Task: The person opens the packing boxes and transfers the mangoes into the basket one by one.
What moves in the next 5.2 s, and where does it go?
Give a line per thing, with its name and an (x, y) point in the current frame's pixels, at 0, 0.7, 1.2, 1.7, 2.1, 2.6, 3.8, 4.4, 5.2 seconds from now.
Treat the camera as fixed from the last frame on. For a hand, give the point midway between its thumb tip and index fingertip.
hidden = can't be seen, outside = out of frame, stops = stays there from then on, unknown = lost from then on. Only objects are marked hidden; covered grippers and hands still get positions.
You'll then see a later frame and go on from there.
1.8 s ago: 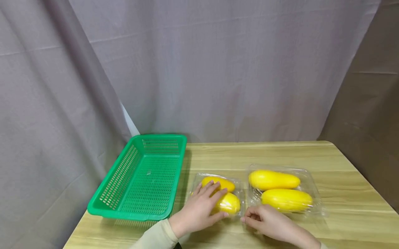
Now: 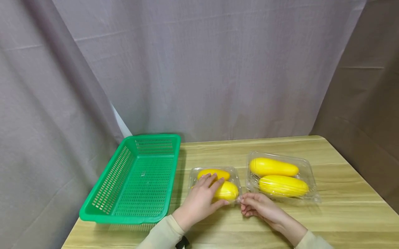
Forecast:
clear plastic clamshell box: (214, 185) (219, 184) (223, 182) (226, 180) (226, 180) (226, 180) (224, 180) (225, 179) (225, 176)
left hand: (232, 188) (233, 186) (233, 185) (224, 184) (223, 182) (222, 181) (220, 183) (220, 177) (209, 150)
right hand: (245, 200) (250, 199) (255, 195) stops

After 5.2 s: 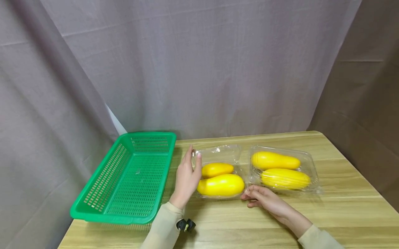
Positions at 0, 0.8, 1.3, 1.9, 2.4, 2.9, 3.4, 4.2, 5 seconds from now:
left hand: (203, 149) (203, 154) (202, 159) (202, 162) (215, 165) (219, 167) (222, 168) stops

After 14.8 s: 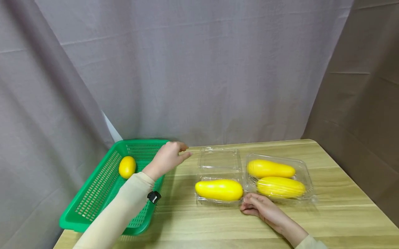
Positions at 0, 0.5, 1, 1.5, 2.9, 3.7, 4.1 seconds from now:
long yellow mango: (219, 190) (219, 190) (219, 190) (219, 190) (220, 190) (220, 185) (218, 174)
left hand: (197, 152) (209, 155) (214, 156) (220, 160) (233, 191) (233, 186) (231, 174)

